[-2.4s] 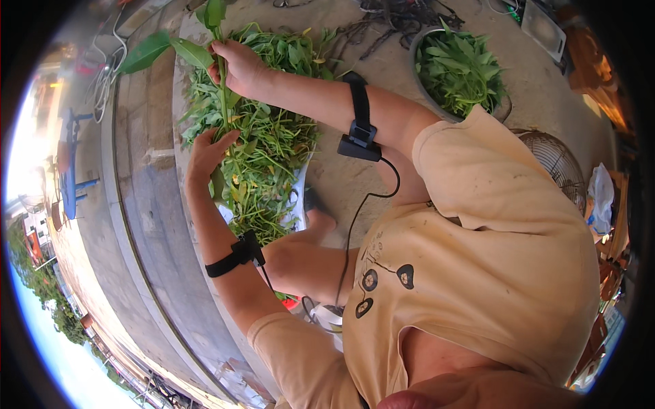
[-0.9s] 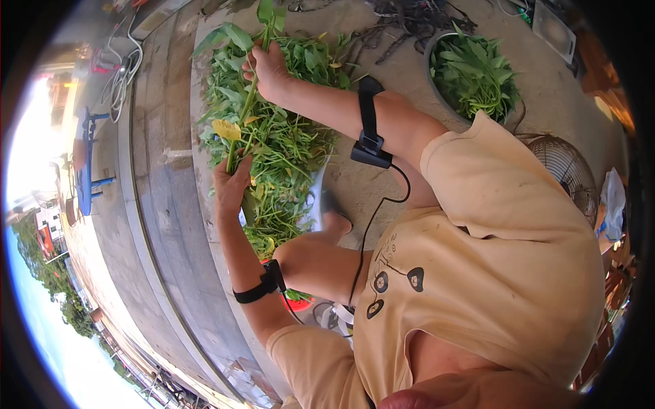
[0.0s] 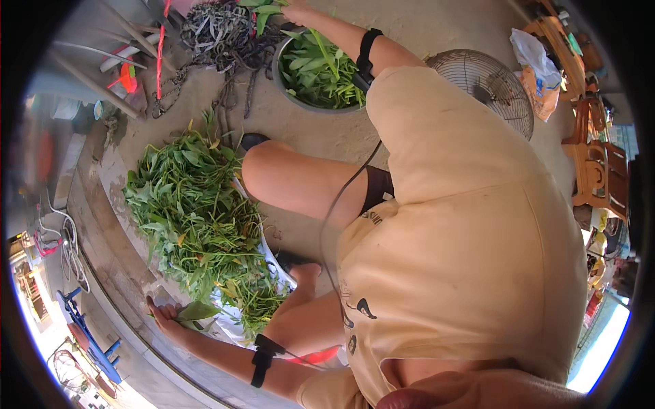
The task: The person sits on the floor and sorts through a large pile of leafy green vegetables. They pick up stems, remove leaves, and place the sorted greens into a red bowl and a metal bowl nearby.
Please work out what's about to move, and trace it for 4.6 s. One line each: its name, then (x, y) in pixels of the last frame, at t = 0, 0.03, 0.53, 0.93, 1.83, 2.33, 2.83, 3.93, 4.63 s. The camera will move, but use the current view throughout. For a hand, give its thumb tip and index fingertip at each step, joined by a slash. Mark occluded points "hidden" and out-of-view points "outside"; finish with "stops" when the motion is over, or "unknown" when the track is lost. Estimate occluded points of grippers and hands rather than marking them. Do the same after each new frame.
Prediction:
leafy green stem: hidden hidden hidden hidden (165, 244) (157, 261) (166, 293) (168, 328) (167, 361)
bunch of plucked green leaves: (194, 311) (193, 309) (199, 318) (202, 324) (213, 306) (210, 302) (203, 303) (200, 308) (186, 328)
left hand: (151, 307)/(151, 297) (149, 304)/(149, 293) (168, 338)/(165, 330) (176, 345)/(173, 339) (173, 301)/(174, 296) (166, 294)/(177, 294) (165, 310)/(168, 306) (161, 325)/(164, 318) (162, 337)/(164, 329)
right hand: (268, 11)/(272, 7) (284, 15)/(287, 8) (202, 60)/(206, 59) (204, 246)/(206, 237) (154, 251)/(158, 251) (154, 263)/(156, 265) (166, 269)/(173, 271) (145, 271)/(150, 273) (137, 267)/(135, 264)

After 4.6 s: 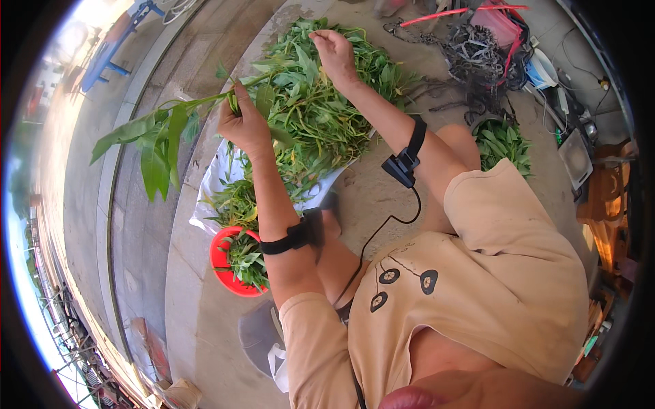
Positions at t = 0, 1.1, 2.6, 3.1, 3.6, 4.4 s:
leafy green stem: (200, 101) (334, 58) (521, 102) hidden hidden hidden
bunch of plucked green leaves: (264, 115) (315, 96) (266, 114) (263, 127) (228, 143) (232, 141)
left hand: (241, 85)/(247, 88) (312, 79)/(313, 67) (244, 87)/(244, 87) (228, 96)/(233, 91) (187, 126)/(190, 125) (185, 129)/(190, 141)
right hand: (310, 43)/(306, 40) (344, 60)/(347, 61) (524, 88)/(516, 91) (493, 94)/(493, 95) (295, 103)/(291, 97) (329, 110)/(328, 107)

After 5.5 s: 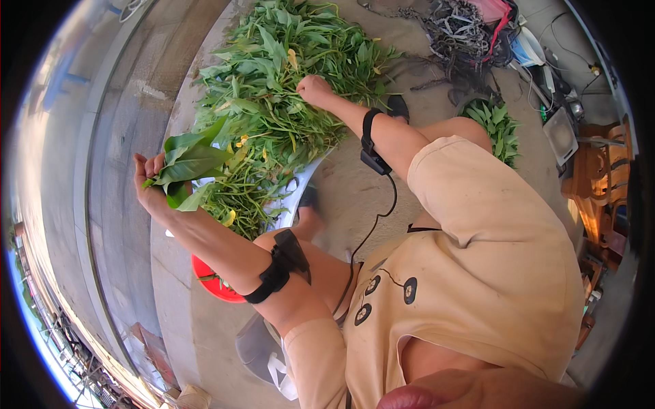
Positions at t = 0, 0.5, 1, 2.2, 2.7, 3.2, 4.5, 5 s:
leafy green stem: (291, 92) (259, 43) (241, 59) (275, 36) (269, 42) (530, 99) hidden hidden
bunch of plucked green leaves: (188, 164) (245, 139) (236, 89) (187, 184) (165, 187) (176, 162) (190, 170) (182, 181)
left hand: (137, 158)/(142, 169) (213, 88)/(212, 85) (255, 61)/(250, 56) (172, 154)/(166, 164) (123, 190)/(116, 183) (145, 151)/(146, 146) (131, 151)/(136, 152) (125, 166)/(135, 185)
right hand: (289, 82)/(287, 82) (296, 50)/(283, 46) (299, 67)/(282, 67) (331, 47)/(328, 37) (304, 49)/(303, 43) (526, 104)/(526, 102) (283, 78)/(283, 75) (231, 149)/(225, 139)

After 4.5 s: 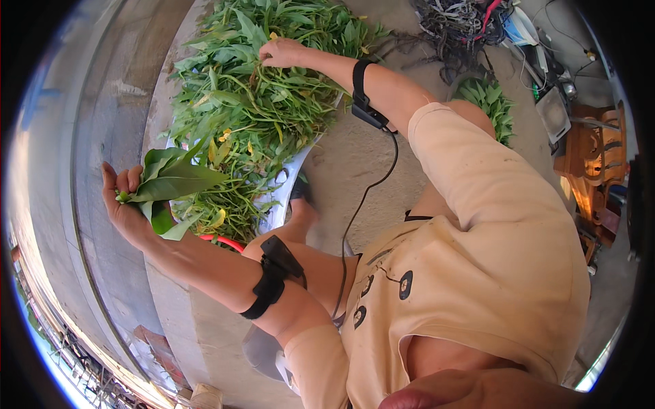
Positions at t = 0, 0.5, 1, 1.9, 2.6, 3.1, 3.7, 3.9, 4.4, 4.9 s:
leafy green stem: hidden hidden (242, 66) (208, 65) (97, 180) (93, 188) (89, 182) (86, 161) (224, 15) (286, 31)
bunch of plucked green leaves: (171, 181) (163, 193) (161, 188) (248, 143) (154, 193) (160, 190) (164, 191) (194, 162) (282, 102) (297, 93)
left hand: (104, 172)/(110, 172) (101, 187)/(114, 206) (98, 188)/(112, 207) (221, 64)/(217, 70) (96, 189)/(104, 191) (98, 190)/(108, 187) (98, 180)/(101, 174) (139, 121)/(141, 117) (278, 67)/(272, 74) (287, 69)/(286, 45)
right hand: (264, 64)/(265, 60) (214, 147)/(207, 137) (259, 74)/(257, 71) (271, 62)/(257, 72) (185, 148)/(183, 144) (156, 136)/(159, 137) (183, 113)/(180, 112) (155, 53)/(147, 48) (276, 20)/(269, 13) (311, 46)/(318, 42)

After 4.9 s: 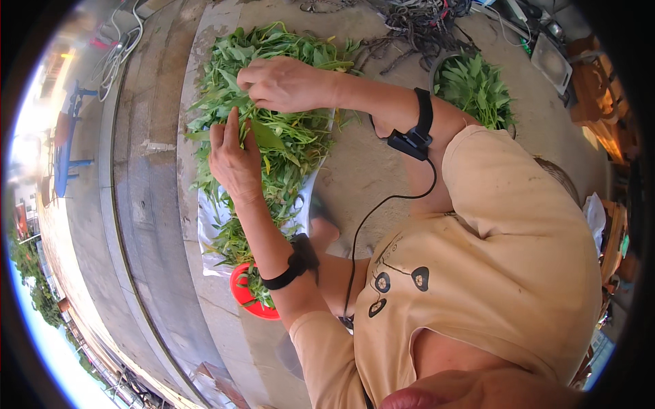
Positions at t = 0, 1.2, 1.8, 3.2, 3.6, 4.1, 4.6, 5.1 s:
leafy green stem: (235, 99) (476, 37) hidden hidden hidden hidden hidden hidden
leafy green stem with yellow leaf: hidden hidden hidden (254, 134) (233, 118) (226, 124) (203, 147) (150, 180)
bunch of plucked green leaves: (260, 141) (197, 182) (198, 196) (181, 242) (183, 238) (233, 183) (233, 185) (204, 198)
left hand: (247, 126)/(238, 110) (171, 181)/(183, 171) (160, 198)/(159, 187) (151, 251)/(145, 243) (150, 245)/(147, 237) (193, 147)/(200, 144) (191, 151)/(197, 145) (156, 184)/(162, 177)
right hand: (258, 102)/(263, 96) (477, 35)/(473, 38) (331, 18)/(334, 20) (249, 140)/(258, 127) (240, 124)/(235, 125) (251, 136)/(240, 129) (230, 139)/(229, 140) (218, 140)/(211, 146)

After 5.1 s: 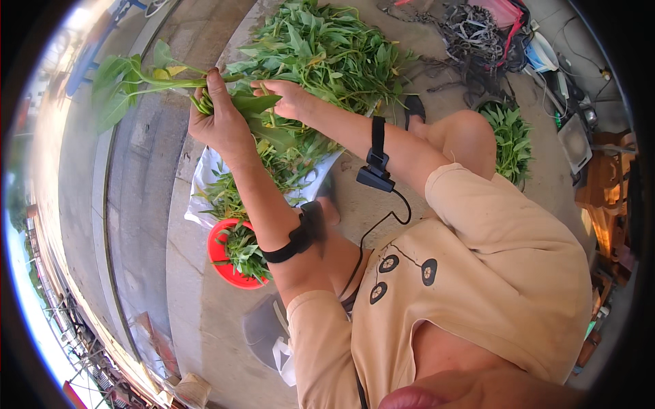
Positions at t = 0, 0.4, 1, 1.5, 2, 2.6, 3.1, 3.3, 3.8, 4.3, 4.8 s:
leafy green stem with yellow leaf: (189, 83) (197, 30) outside (365, 17) (352, 42) (366, 21) outside (482, 10) (505, 141) hidden hidden
bunch of plucked green leaves: (254, 115) (259, 85) (277, 114) (319, 111) (338, 125) (238, 107) (265, 105) (282, 112) (262, 125) (227, 128) (214, 141)
left hand: (212, 76)/(219, 75) (268, 62)/(261, 65) (273, 63)/(271, 64) (306, 64)/(306, 60) (307, 59)/(336, 64) (196, 96)/(211, 87) (230, 72)/(237, 74) (261, 66)/(257, 81) (261, 74)/(256, 93) (196, 104)/(205, 108) (169, 123)/(182, 120)
right hand: (267, 82)/(257, 85) (273, 25)/(269, 25) outside/(377, 9) (395, 27)/(388, 39) (368, 36)/(360, 47) (373, 18)/(368, 32) (470, 5)/(458, 6) (495, 21)/(482, 19) (512, 152)/(519, 147) (506, 103)/(508, 107) (320, 109)/(321, 106)

